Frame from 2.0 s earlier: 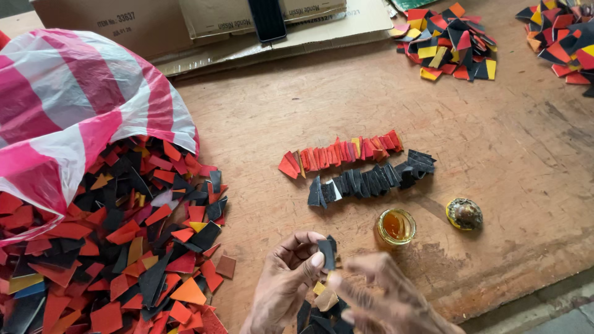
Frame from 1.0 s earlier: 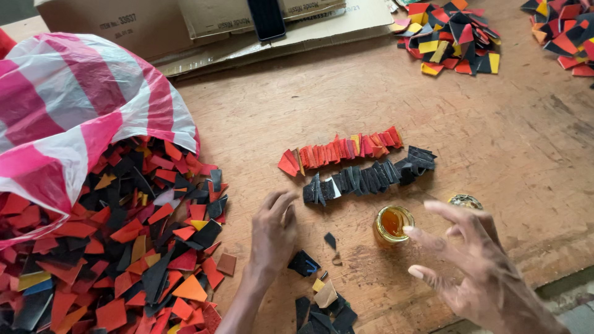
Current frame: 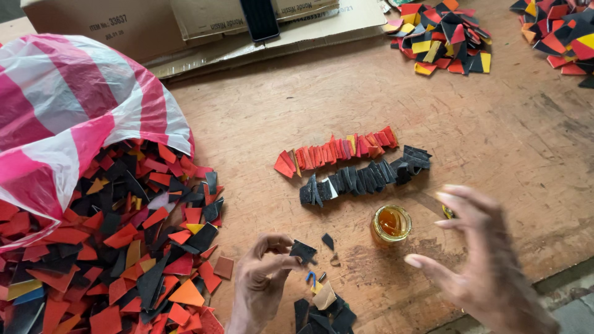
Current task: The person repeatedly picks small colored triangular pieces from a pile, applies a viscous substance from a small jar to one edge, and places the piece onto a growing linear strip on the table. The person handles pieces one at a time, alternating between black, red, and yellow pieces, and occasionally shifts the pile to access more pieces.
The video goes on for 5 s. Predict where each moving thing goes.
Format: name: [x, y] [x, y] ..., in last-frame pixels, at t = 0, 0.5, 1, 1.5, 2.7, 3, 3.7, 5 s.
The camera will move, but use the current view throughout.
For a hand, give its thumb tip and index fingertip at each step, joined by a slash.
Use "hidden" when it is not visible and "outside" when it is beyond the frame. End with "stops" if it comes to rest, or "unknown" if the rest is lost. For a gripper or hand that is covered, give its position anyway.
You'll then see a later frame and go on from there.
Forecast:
black leather piece: [303, 250] [311, 253] [321, 264] [326, 266] [309, 231] [319, 244] [322, 250] [299, 192]
left hand: [297, 265]/[303, 264] [302, 257]/[309, 248] [314, 262]/[310, 254] [318, 265]/[319, 253] [300, 237]/[296, 233] [307, 251]/[312, 239] [313, 259]/[310, 238] [292, 204]/[297, 193]
right hand: [412, 265]/[446, 195] [404, 280]/[422, 233] [362, 311]/[360, 260] [339, 312]/[336, 264] [351, 319]/[340, 291] [346, 314]/[343, 266] [342, 298]/[329, 277] [406, 276]/[403, 236]

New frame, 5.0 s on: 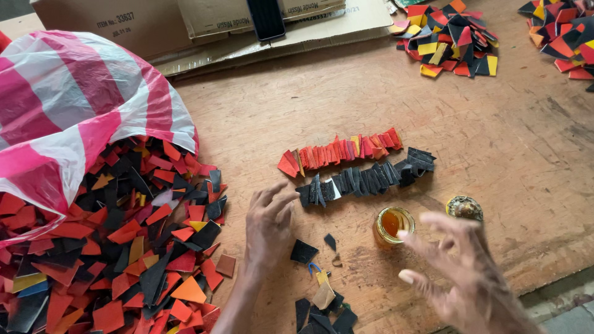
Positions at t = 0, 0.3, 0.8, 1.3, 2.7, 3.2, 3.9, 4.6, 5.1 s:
small glass jar of amber glue: [394, 228] [394, 228] [394, 228] [394, 228] [394, 228] [394, 228] [371, 220] [372, 226] [372, 226]
black leather piece: [303, 251] [301, 253] [295, 253] [315, 262] [299, 249] [293, 195] stops
small pile of mostly black leather scraps: [324, 313] [324, 313] [324, 313] [324, 313] [324, 313] [324, 313] [310, 271] [294, 271] [294, 271]
left hand: [292, 206]/[297, 196] [292, 238]/[286, 242] [286, 266]/[289, 254] [310, 266]/[307, 252] [301, 255]/[299, 241] [289, 202]/[295, 196] [331, 284]/[300, 234] [320, 285]/[323, 274] [327, 275]/[321, 268]
right hand: [406, 279]/[403, 239] [395, 254]/[389, 222] [414, 266]/[409, 237] [355, 323]/[354, 263] [344, 300]/[348, 245] [385, 307]/[381, 255] [358, 242]/[394, 184] [374, 253]/[370, 215] [392, 267]/[388, 236]

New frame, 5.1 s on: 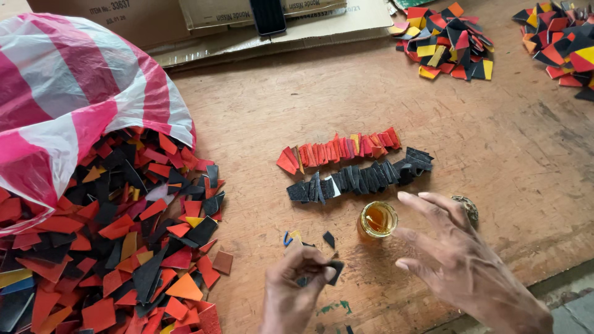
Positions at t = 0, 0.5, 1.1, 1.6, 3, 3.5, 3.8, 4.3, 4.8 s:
black leather piece: [334, 271] [337, 273] [338, 271] [299, 202] [297, 193] stops
black leather piece: hidden hidden hidden [295, 294] [292, 276] [322, 269] [324, 274] [317, 262] [289, 220]
left hand: [333, 273]/[327, 266] [327, 268]/[326, 253] [325, 269]/[324, 252] [291, 212]/[293, 205] [310, 276]/[306, 263] [312, 271]/[313, 257] [312, 274]/[315, 259] [308, 266]/[310, 251] [289, 227]/[285, 216]
right hand: [400, 266]/[397, 235] [348, 317]/[350, 262] [350, 315]/[346, 276] [359, 312]/[355, 284] [406, 262]/[404, 230] [344, 320]/[350, 255] [336, 320]/[334, 260] [330, 327]/[325, 292] [341, 319]/[327, 294]

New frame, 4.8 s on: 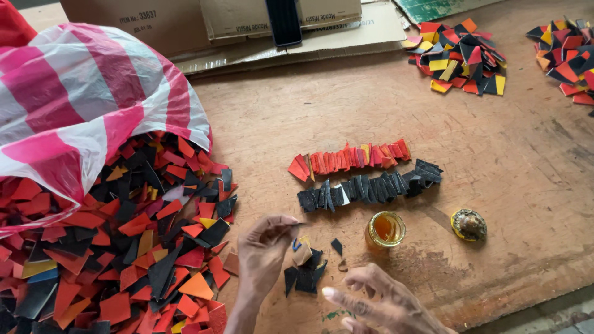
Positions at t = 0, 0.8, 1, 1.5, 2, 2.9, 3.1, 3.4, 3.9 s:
black leather piece: [297, 225] [302, 196] stops
black leather piece: [305, 280] [305, 280] [305, 271] [300, 286] [301, 264] [323, 268] [324, 268] [324, 266] [327, 272]
left hand: [297, 232]/[292, 221] [302, 257]/[305, 253] [307, 277]/[301, 255] [305, 303]/[300, 269] [303, 275]/[289, 271] [316, 268]/[318, 251] [317, 267]/[318, 251] [316, 264]/[319, 249] [319, 269]/[321, 253]
right hand: [345, 324]/[331, 298] [410, 263]/[404, 226] [402, 261]/[397, 225] [387, 257]/[384, 225] [399, 257]/[394, 222] [337, 318]/[338, 251] [338, 314]/[337, 255] [340, 314]/[338, 263] [340, 294]/[334, 255]

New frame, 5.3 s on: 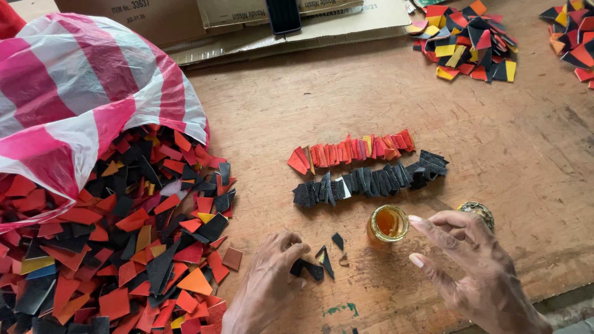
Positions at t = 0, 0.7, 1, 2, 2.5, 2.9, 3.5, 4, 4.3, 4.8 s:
black leather piece: [299, 267] [316, 247] [319, 254] [334, 262] [338, 270] [300, 214] [298, 197] stops
black leather piece: [315, 271] [315, 271] [315, 271] [315, 271] [315, 271] [315, 271] [315, 271] [310, 257] [310, 252] [330, 252]
left hand: [302, 283]/[305, 253] [314, 254]/[312, 238] [314, 251]/[313, 238] [327, 262]/[331, 251] [329, 269]/[335, 258] [298, 226]/[294, 217] [302, 246]/[309, 238] [305, 256]/[306, 250] [311, 258]/[307, 237] [322, 255]/[324, 244]
right hand: [418, 265]/[417, 222] [389, 253]/[388, 222] [403, 261]/[403, 230] [353, 298]/[348, 254] [350, 281]/[346, 237] [355, 318]/[343, 294] [425, 267]/[424, 226] [385, 252]/[384, 225] [405, 259]/[404, 227] [372, 301]/[373, 256]

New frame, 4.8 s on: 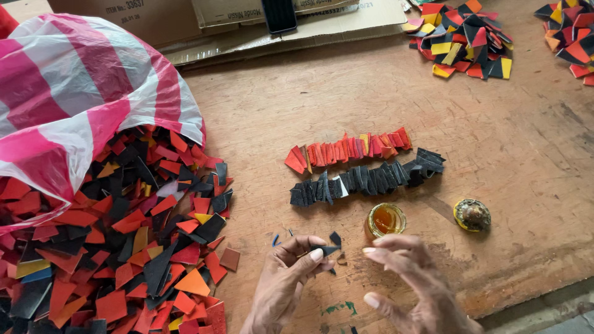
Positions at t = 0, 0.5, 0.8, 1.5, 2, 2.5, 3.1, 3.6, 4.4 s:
black leather piece: [327, 250] [333, 262] [329, 260] [295, 228] [291, 196] stops
tan leather piece: hidden hidden hidden hidden [287, 249] [285, 250] [295, 244] [318, 241] [331, 263]
left hand: [319, 253]/[322, 243] [325, 260]/[329, 255] [321, 258]/[327, 254] [295, 235]/[294, 225] [279, 208]/[287, 197] [287, 253]/[285, 247] [287, 244]/[286, 240] [312, 261]/[311, 247] [322, 266]/[321, 252]
right hand: [369, 299]/[369, 254] [342, 302]/[341, 246] [345, 294]/[338, 254] [369, 278]/[366, 245] [407, 265]/[410, 222] [390, 255]/[385, 217] [402, 265]/[398, 232] [399, 292]/[404, 251] [344, 322]/[343, 256]

